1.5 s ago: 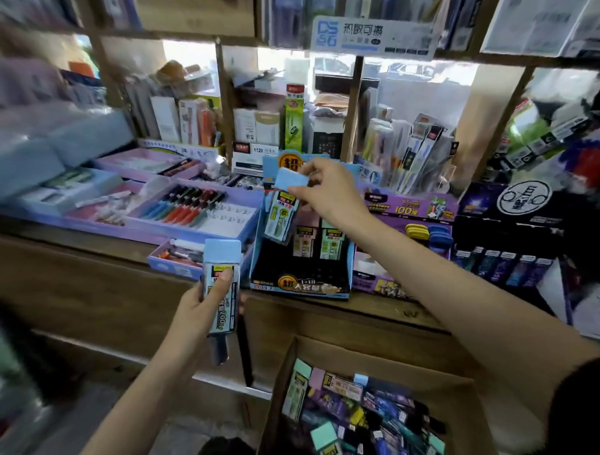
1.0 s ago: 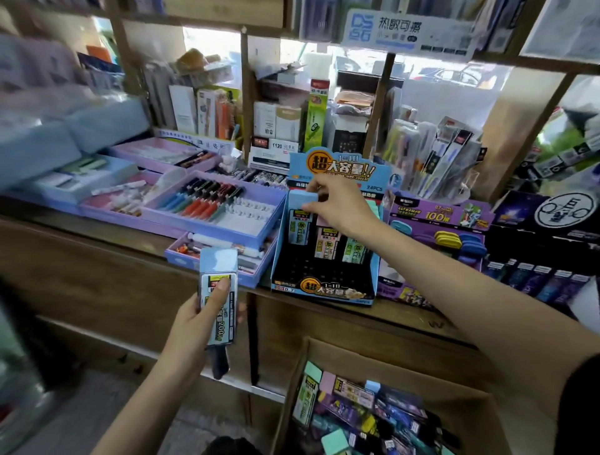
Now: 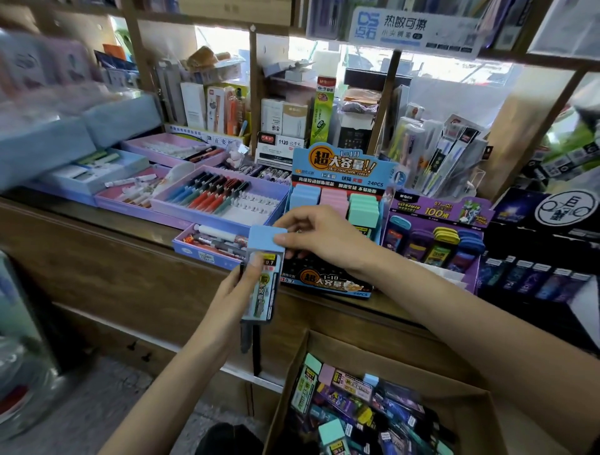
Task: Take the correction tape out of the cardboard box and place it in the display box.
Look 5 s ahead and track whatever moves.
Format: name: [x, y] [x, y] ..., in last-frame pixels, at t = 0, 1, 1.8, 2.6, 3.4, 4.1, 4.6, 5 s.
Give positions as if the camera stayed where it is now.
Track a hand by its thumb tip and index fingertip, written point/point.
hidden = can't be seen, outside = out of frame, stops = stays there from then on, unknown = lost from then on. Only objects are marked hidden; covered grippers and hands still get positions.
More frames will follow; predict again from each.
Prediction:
light blue capped refill case: [263, 273] [298, 224] stops
slim blue case with black cap: [247, 333] [252, 302] [338, 277] [527, 266] [505, 271] stops
mint green capped refill case: [335, 441] [335, 441] [335, 441] [335, 441] [335, 441] [335, 441] outside outside
left hand: [261, 256]/[276, 260] [258, 277]/[259, 275] [355, 287]/[355, 253] [428, 311]/[426, 272] [422, 308]/[427, 272] [357, 443]/[355, 414] outside/[337, 421] outside/[329, 439]
right hand: [276, 238]/[272, 234] [303, 205]/[305, 194] [350, 268]/[351, 266] [551, 247]/[545, 240] [527, 252]/[520, 247] [456, 446]/[445, 434] outside outside

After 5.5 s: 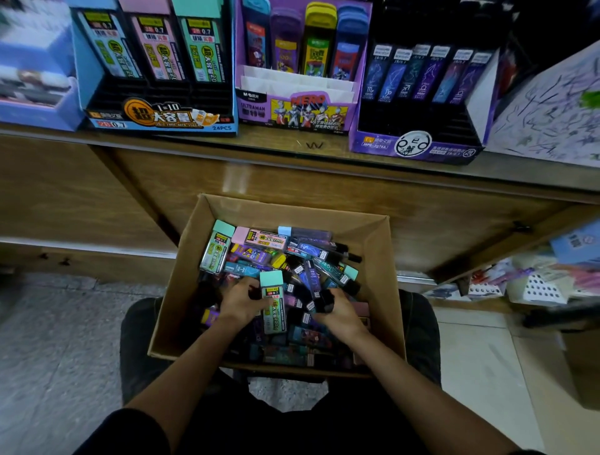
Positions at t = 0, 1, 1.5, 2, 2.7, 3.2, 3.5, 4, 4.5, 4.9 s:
mint green capped refill case: [273, 302] [273, 293] [270, 293] [270, 292] [282, 263] [302, 246] [288, 242] [277, 248] [296, 237] [302, 233]
slim teal case with black cap: hidden hidden hidden hidden [305, 276] [313, 272] [304, 269] [294, 273] [308, 265] [311, 261]
slim dark blue case with black cap: hidden hidden hidden hidden [275, 303] [274, 286] [276, 267] [270, 279] [278, 269] [282, 269]
slim blue-pink case with black cap: hidden hidden hidden hidden [259, 308] [261, 296] [264, 277] hidden hidden hidden
left hand: [272, 300]/[259, 289] [267, 291]/[260, 284] [262, 291]/[256, 285] [263, 290]/[257, 286] [278, 260]/[279, 260] [259, 240]/[266, 241] [261, 222]/[269, 222] [270, 206]/[272, 213] [285, 224]/[280, 226] [293, 222]/[305, 232]
right hand: [311, 315]/[318, 297] [317, 322]/[323, 315] [306, 302]/[310, 297] [303, 312]/[313, 300] [290, 257]/[296, 257] [295, 258]/[302, 255] [285, 253]/[284, 252] [274, 258]/[289, 261] [288, 245]/[286, 239] [296, 239]/[284, 240]

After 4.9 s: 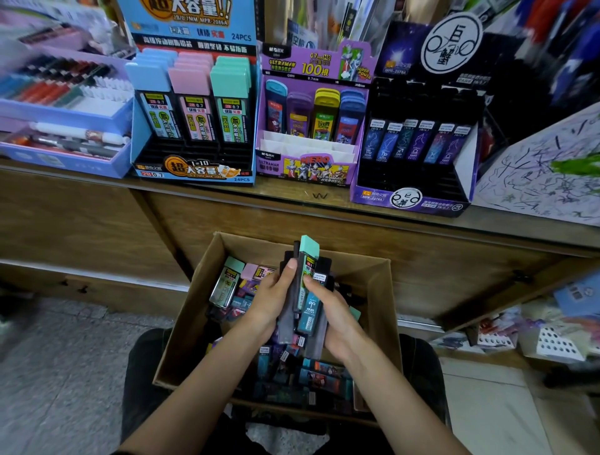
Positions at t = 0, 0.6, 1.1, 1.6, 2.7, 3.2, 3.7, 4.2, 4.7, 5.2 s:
mint green capped refill case: [306, 272] [307, 278] [296, 280] [308, 277] [328, 232] [326, 204] [335, 204] [335, 203] [336, 201] [343, 203]
slim teal case with black cap: [313, 298] [321, 299] [344, 287] [336, 269] [417, 169] [428, 125] [417, 131] [409, 139] stops
slim purple case with black cap: [318, 328] [332, 327] [354, 311] [343, 296] [442, 202] [458, 120] [452, 119] [438, 124] [434, 130] [480, 123]
slim purple-teal case with black cap: hidden hidden hidden [326, 257] [329, 222] [330, 191] [339, 192] [337, 191] [340, 190] [348, 192]
slim violet case with black cap: hidden [291, 265] [276, 269] [291, 264] [299, 210] [300, 180] [310, 180] [309, 179] [311, 178] [318, 180]
slim dark blue case with black cap: [286, 305] [283, 291] [268, 292] [281, 286] [288, 233] [290, 203] [299, 202] [299, 202] [300, 201] [307, 204]
left hand: [299, 261]/[309, 271] [311, 262]/[304, 263] [295, 270]/[291, 264] [313, 264]/[309, 252] [325, 211]/[320, 202] [326, 179]/[318, 172] [335, 178]/[329, 171] [333, 177]/[326, 170] [338, 175]/[329, 169] [345, 178]/[335, 173]
right hand: [300, 278]/[289, 278] [304, 280]/[301, 270] [332, 267]/[331, 262] [324, 250]/[324, 250] [419, 150]/[408, 160] [429, 121]/[435, 111] [415, 124]/[425, 119] [404, 138]/[413, 135] [411, 128]/[420, 135] [513, 76]/[467, 87]

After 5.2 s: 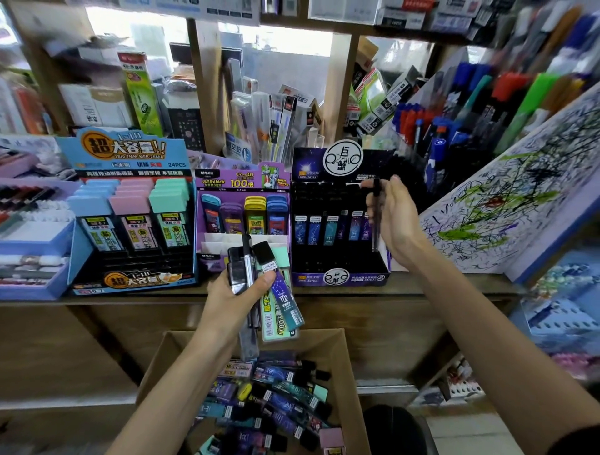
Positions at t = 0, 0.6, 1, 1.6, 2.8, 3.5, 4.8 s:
mint green capped refill case: [276, 296] [268, 298] [270, 298] [274, 313] [273, 303] [278, 303] [165, 217]
slim purple case with black cap: [377, 212] [346, 219] [343, 225] stops
slim purple-teal case with black cap: [278, 285] [271, 287] [273, 286] [281, 298] [364, 221] [359, 227] [358, 228]
slim violet case with black cap: [250, 280] [242, 280] [244, 281] [252, 283] [248, 288] [254, 289] [56, 327]
slim dark blue case with black cap: [243, 303] [234, 304] [237, 303] [239, 311] [237, 310] [243, 311] [42, 352]
left hand: [272, 276]/[267, 269] [264, 278]/[259, 268] [266, 278]/[261, 269] [276, 287]/[270, 272] [272, 287]/[267, 274] [276, 288]/[272, 275] [82, 313]/[64, 324]
right hand: [390, 178]/[361, 187] [349, 210]/[347, 194] [344, 217]/[344, 215] [267, 265]/[270, 260] [369, 208]/[368, 200] [362, 215]/[368, 224] [167, 198]/[172, 189]

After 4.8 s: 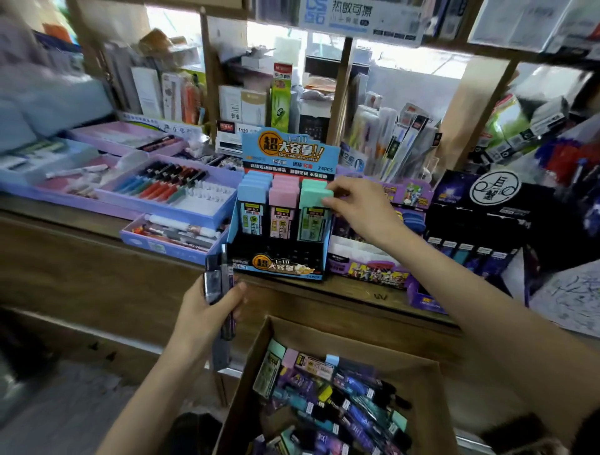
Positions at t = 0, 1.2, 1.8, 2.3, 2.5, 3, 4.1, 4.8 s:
slim violet case with black cap: [227, 291] [286, 295] [474, 256] [522, 258] [518, 261] [512, 265] stops
slim dark blue case with black cap: [216, 310] [270, 317] [343, 315] [388, 315] [390, 315] [384, 315] [419, 285] [463, 251]
slim blue-pink case with black cap: hidden hidden hidden hidden [372, 327] [371, 320] [400, 319] [383, 253]
left hand: [244, 284]/[234, 290] [305, 289]/[305, 290] [376, 277]/[363, 298] [412, 292]/[402, 287] [410, 286]/[398, 286] [418, 288]/[387, 270] [425, 303]/[413, 281] [399, 260]/[391, 262]
right hand: [322, 198]/[324, 191] [286, 264]/[283, 262] [486, 233]/[495, 223] [524, 246]/[531, 237] [517, 250]/[523, 238] [523, 251]/[530, 238] [422, 267]/[420, 268] [465, 238]/[478, 226]

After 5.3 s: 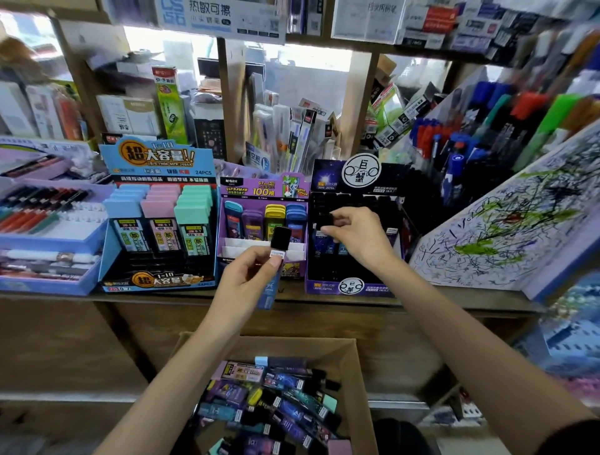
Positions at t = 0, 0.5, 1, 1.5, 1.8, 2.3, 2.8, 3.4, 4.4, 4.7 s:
slim blue-pink case with black cap: [274, 268] [330, 227] [341, 235] [339, 234] [333, 241] stops
pink capped refill case: [237, 372] [237, 372] [237, 372] [237, 372] [237, 372] [237, 372] [237, 372] [237, 372] [257, 436] [250, 434]
left hand: [278, 258]/[285, 261] [337, 218]/[342, 217] [299, 271]/[290, 251] [293, 270]/[288, 252] [293, 269]/[288, 250] [285, 283]/[286, 258] [233, 426]/[234, 401] [242, 404]/[236, 374] [257, 426]/[226, 421] [251, 426]/[235, 416]
right hand: [320, 228]/[325, 216] [338, 201]/[337, 200] [349, 219]/[349, 210] [349, 214]/[346, 206] [338, 225]/[340, 213] [344, 238]/[348, 234] [320, 402]/[317, 393] [295, 415]/[305, 380] [279, 424]/[292, 393] [293, 421]/[309, 399]

